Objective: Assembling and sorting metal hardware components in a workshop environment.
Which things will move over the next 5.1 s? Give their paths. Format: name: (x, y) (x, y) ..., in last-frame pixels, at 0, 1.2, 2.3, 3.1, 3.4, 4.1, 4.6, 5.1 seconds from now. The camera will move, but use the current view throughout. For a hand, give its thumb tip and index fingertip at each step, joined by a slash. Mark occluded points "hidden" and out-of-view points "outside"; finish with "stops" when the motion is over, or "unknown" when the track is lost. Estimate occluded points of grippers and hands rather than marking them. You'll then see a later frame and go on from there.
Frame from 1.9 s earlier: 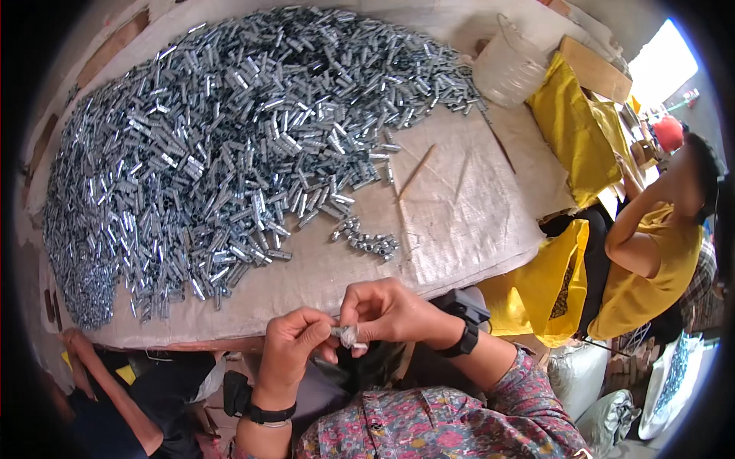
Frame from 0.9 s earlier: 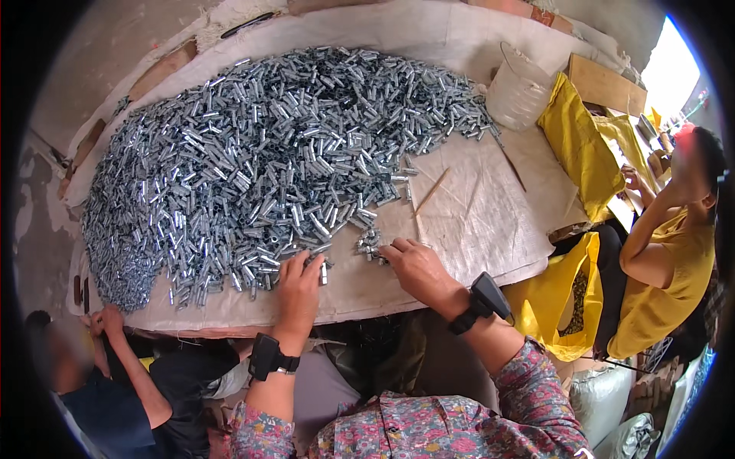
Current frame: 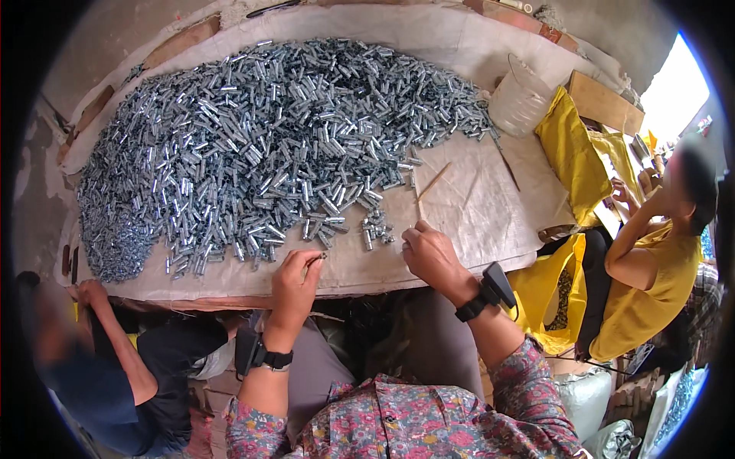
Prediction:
silver metal anchor sleeve: (318, 257) (363, 325) hidden hidden hidden hidden hidden hidden
silver metal anchor sleeve: hidden (296, 256) (324, 265) (355, 289) (355, 293) hidden hidden hidden
silver metal anchor sleeve: (367, 240) (367, 240) (367, 240) (367, 240) (367, 240) (367, 240) (364, 253) (358, 281)
left hand: (320, 262)/(317, 254) (356, 325)/(361, 319) (325, 273)/(326, 264) (343, 291)/(342, 283) (345, 295)/(348, 293) (374, 291)/(369, 281) (357, 263)/(359, 256) (345, 286)/(353, 282)
right hand: (409, 247)/(410, 243) (373, 329)/(373, 322) (388, 254)/(387, 245) (373, 307)/(368, 292) (374, 309)/(365, 296) (395, 248)/(399, 239) (392, 265)/(384, 246) (379, 295)/(369, 275)

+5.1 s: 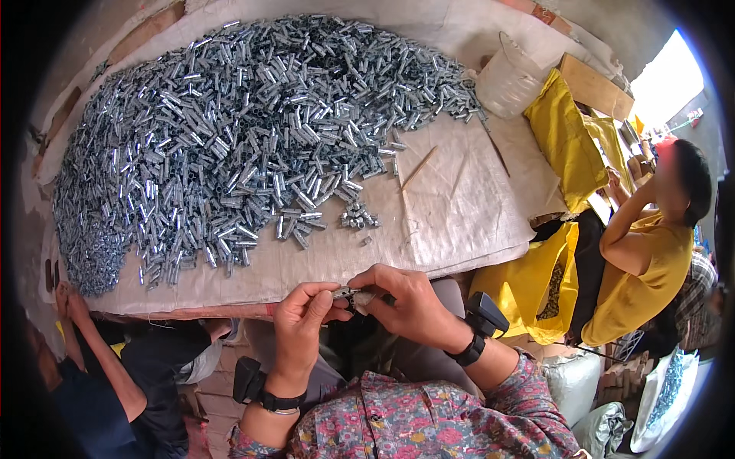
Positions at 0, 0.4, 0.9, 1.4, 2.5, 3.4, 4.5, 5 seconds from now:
silver metal anchor sleeve: (341, 293) (339, 301) (341, 299) (349, 329) hidden hidden hidden hidden
silver metal anchor sleeve: (300, 239) (300, 239) (300, 239) (300, 239) (306, 247) (322, 290) hidden hidden
left hand: (327, 293)/(335, 286) (327, 302)/(335, 296) (328, 302)/(333, 295) (335, 321)/(345, 323) (309, 256)/(307, 245) (321, 288)/(318, 280) (323, 265)/(320, 242) (314, 269)/(318, 254)
right hand: (364, 301)/(352, 280) (367, 312)/(352, 295) (367, 308)/(358, 294) (361, 340)/(350, 328) (367, 274)/(359, 262) (353, 307)/(346, 290) (367, 227)/(357, 206) (359, 256)/(349, 243)

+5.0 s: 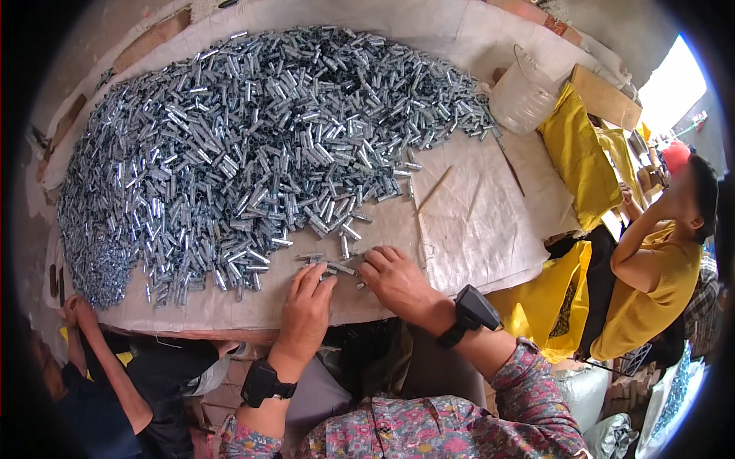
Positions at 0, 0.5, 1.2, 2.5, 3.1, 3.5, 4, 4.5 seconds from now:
silver metal anchor sleeve: hidden hidden hidden (310, 267) (341, 315) (346, 329) (346, 326) (353, 349)
left hand: (326, 293)/(331, 278) (318, 291)/(315, 277) (308, 280)/(306, 264) (313, 271)/(304, 266) (324, 314)/(334, 309) (326, 327)/(339, 324) (327, 324)/(341, 322) (337, 334)/(349, 340)
right hand: (372, 280)/(363, 267) (373, 274)/(367, 264) (381, 288)/(373, 274) (365, 309)/(358, 292) (366, 323)/(353, 307) (368, 332)/(357, 321) (365, 331)/(357, 321) (365, 347)/(356, 342)

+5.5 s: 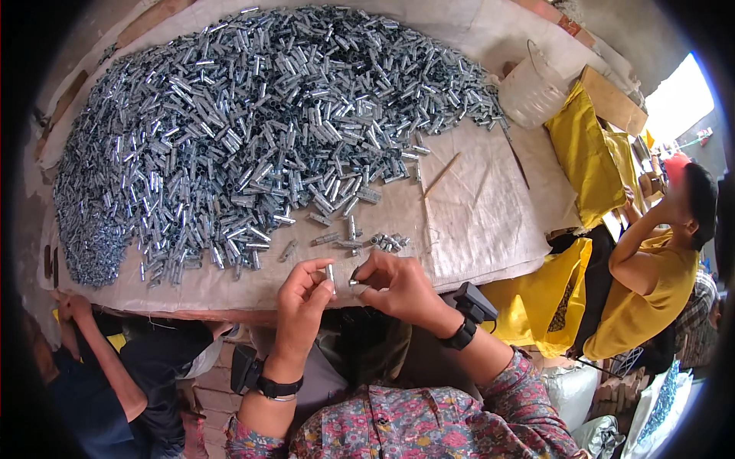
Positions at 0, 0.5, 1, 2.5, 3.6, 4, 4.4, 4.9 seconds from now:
silver metal anchor sleeve: (331, 277) (336, 297) (346, 312) hidden hidden hidden hidden hidden
silver metal anchor sleeve: (288, 250) (288, 250) (288, 250) (321, 280) (348, 303) (350, 307) stops
left hand: (331, 282)/(330, 263) (331, 298)/(329, 284) (335, 310)/(339, 304) (316, 281)/(319, 265) (333, 300)/(335, 297) (332, 304)/(337, 300) stops
right hand: (363, 292)/(363, 277) (363, 312)/(363, 296) (365, 320)/(362, 306) (362, 297)/(353, 279) (366, 316)/(361, 299) stops

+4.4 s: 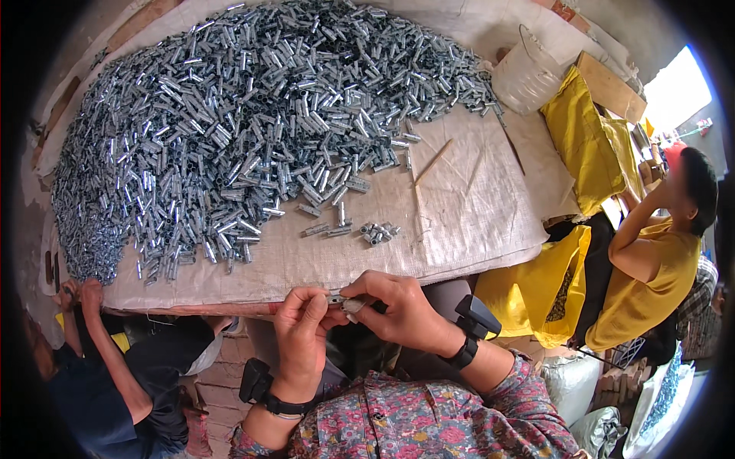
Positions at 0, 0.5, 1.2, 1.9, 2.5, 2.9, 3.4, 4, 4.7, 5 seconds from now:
silver metal anchor sleeve: (338, 232) (338, 232) (338, 232) (336, 239) (327, 283) (340, 293) (341, 294) (346, 316) hidden hidden
silver metal anchor sleeve: (314, 231) (314, 231) (314, 231) (314, 231) (314, 231) (314, 231) (314, 231) (314, 231) (320, 246) (322, 252)
left hand: (318, 297)/(322, 294) (322, 299)/(325, 297) (335, 304)/(335, 306) (335, 248)/(335, 234) (321, 278)/(316, 265) (329, 293)/(330, 286) (328, 293)/(332, 289) (332, 306)/(339, 307) (319, 235)/(315, 232) (322, 256)/(321, 249)
right hand: (353, 309)/(346, 293) (357, 312)/(347, 295) (367, 281)/(361, 268) (379, 251)/(379, 238) (357, 300)/(346, 281) (361, 304)/(352, 285) (364, 304)/(353, 292) (358, 323)/(351, 316) (366, 211)/(364, 201) (363, 257)/(364, 241)

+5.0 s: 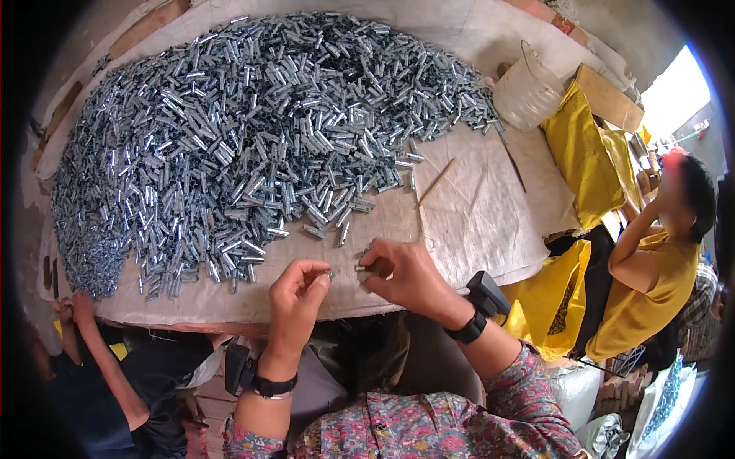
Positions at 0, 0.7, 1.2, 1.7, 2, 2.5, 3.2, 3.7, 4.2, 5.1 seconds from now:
silver metal anchor sleeve: (327, 274) (349, 312) (366, 346) hidden hidden hidden hidden hidden hidden hidden
silver metal anchor sleeve: (343, 233) (343, 233) (343, 233) (343, 233) (343, 238) (339, 300) (351, 312) (359, 329) hidden hidden
silver metal anchor sleeve: (314, 232) (314, 232) (314, 232) (314, 232) (314, 232) (314, 232) (314, 232) (314, 232) (314, 232) (338, 297)
left hand: (327, 278)/(325, 271) (336, 312)/(340, 304) (353, 335)/(357, 337) (351, 260)/(345, 254) (340, 249)/(339, 241) (330, 295)/(324, 282) (340, 308)/(344, 303) (347, 322)/(351, 320) (329, 266)/(325, 257) (338, 295)/(333, 281)
right hand: (368, 279)/(369, 263) (366, 319)/(366, 306) (372, 354)/(376, 344) (383, 265)/(384, 256) (386, 275)/(384, 262) (368, 318)/(358, 297) (372, 319)/(364, 305) (364, 331)/(365, 322) (373, 261)/(373, 252) (366, 319)/(357, 303)

